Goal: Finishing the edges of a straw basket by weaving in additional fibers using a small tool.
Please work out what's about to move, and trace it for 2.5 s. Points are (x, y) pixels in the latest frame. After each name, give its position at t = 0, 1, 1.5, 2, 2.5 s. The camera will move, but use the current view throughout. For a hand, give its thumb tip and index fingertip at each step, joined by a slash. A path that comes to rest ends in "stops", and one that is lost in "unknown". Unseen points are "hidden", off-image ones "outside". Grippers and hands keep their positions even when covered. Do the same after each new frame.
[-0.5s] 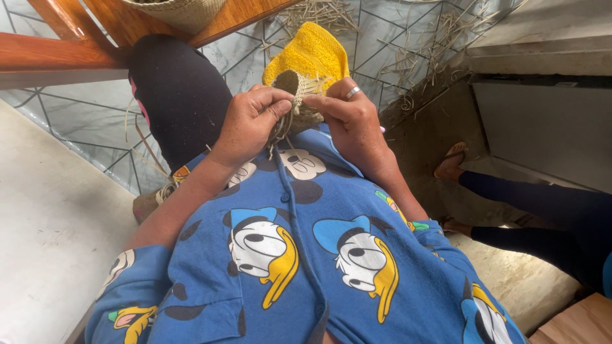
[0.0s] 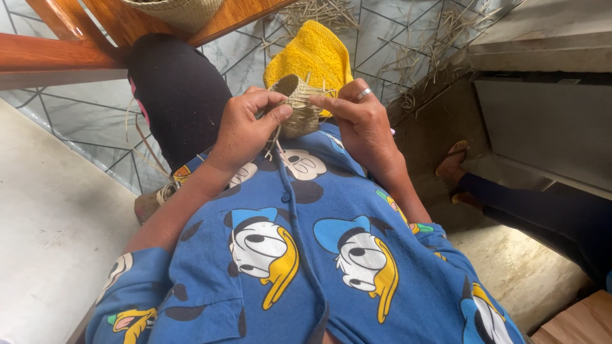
small woven straw basket: (295, 103) (282, 75) (294, 82) (294, 93) (291, 85)
left hand: (290, 106)/(288, 104) (280, 103)/(293, 109) (280, 100)/(285, 96) (281, 96)/(287, 103) (282, 101)/(287, 99)
right hand: (334, 105)/(313, 98) (340, 97)/(326, 81) (338, 93)/(327, 91) (306, 100)/(299, 100) (306, 98)/(297, 100)

